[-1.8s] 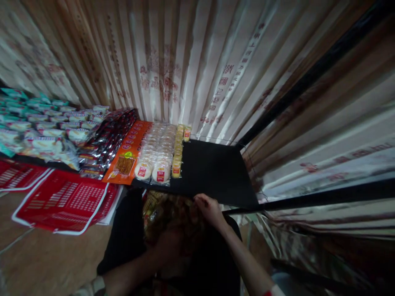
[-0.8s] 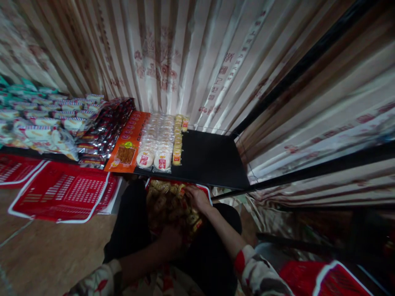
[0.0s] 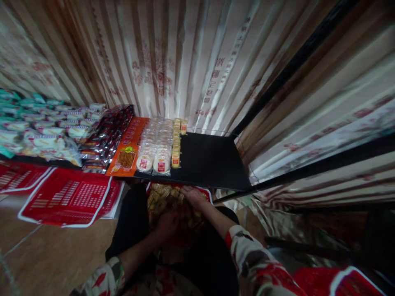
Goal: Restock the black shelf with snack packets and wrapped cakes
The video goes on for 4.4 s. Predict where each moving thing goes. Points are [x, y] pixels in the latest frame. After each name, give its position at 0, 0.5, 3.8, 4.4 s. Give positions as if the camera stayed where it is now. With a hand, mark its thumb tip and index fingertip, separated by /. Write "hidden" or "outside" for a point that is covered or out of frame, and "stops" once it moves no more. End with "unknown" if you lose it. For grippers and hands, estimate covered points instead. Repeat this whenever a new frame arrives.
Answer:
small yellow wrapped cake with red label: hidden [189, 185] hidden [184, 130]
left hand: [176, 217]/[181, 219] [178, 204]/[181, 194] unknown
right hand: [187, 196]/[179, 192] [192, 192]/[191, 189] unknown

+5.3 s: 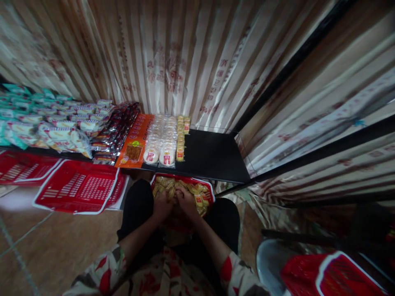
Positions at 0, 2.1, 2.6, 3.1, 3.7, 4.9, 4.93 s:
small yellow wrapped cake with red label: [172, 193] [186, 133] stops
right hand: [179, 192]/[174, 189] [189, 134]/[190, 130] unknown

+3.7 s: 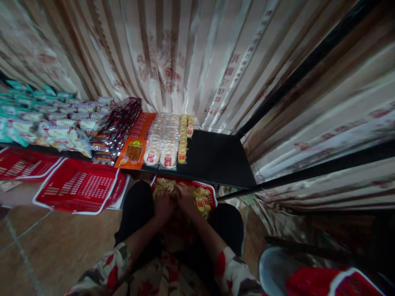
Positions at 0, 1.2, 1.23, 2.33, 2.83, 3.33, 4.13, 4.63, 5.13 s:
small yellow wrapped cake with red label: hidden [181, 188] [182, 187] [191, 134] stops
small yellow wrapped cake with red label: hidden hidden hidden hidden hidden hidden hidden [170, 193] [178, 195]
left hand: [169, 199]/[171, 194] [179, 194]/[179, 185] [180, 194]/[180, 185] unknown
right hand: [179, 192]/[174, 187] [184, 187]/[185, 180] [185, 186]/[187, 179] [191, 143]/[188, 138] unknown

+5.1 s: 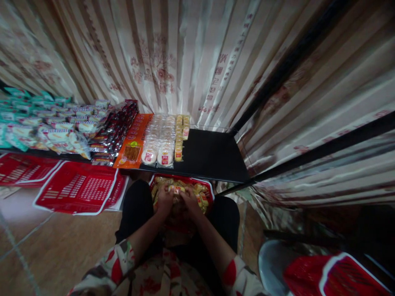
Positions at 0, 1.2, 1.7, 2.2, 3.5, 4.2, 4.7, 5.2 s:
small yellow wrapped cake with red label: [176, 191] [192, 143] [187, 139] stops
small yellow wrapped cake with red label: hidden hidden hidden hidden hidden [171, 194] [186, 189] [196, 174]
left hand: [171, 190]/[169, 185] [195, 150]/[193, 145] unknown
right hand: [180, 191]/[181, 188] [194, 145]/[194, 142] [189, 138]/[189, 135] [188, 140]/[189, 134] [165, 207]/[160, 207] [176, 197]/[174, 193] [187, 191]/[185, 183] [198, 175]/[199, 168]

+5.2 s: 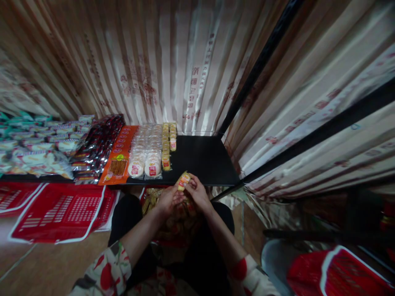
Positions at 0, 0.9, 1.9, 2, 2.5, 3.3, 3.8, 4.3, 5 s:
small yellow wrapped cake with red label: [183, 183] [175, 148] stops
small yellow wrapped cake with red label: hidden hidden hidden hidden hidden hidden hidden [190, 199] [194, 208]
right hand: [184, 183]/[186, 176] [176, 149]/[177, 143] [190, 164]/[190, 161] [194, 174]/[195, 170] [191, 205]/[188, 205] [192, 207]/[187, 206] [189, 201]/[185, 197] [195, 200]/[198, 200] [199, 197]/[198, 200]

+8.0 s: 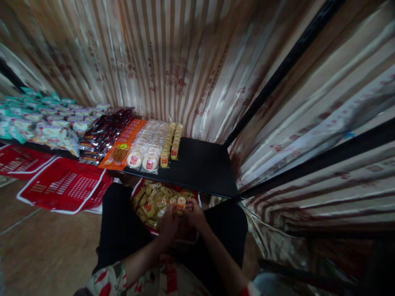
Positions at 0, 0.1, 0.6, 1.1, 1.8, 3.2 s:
small yellow wrapped cake with red label: [181, 206] [181, 202] [179, 164] [175, 157] stops
left hand: [174, 214]/[178, 206] [174, 212]/[178, 202] [175, 175]/[174, 167] [175, 167]/[175, 160] [169, 205]/[175, 207] unknown
right hand: [182, 208]/[185, 202] [182, 204]/[185, 198] [181, 166]/[183, 161] [176, 160]/[178, 155] [175, 206]/[173, 204] unknown

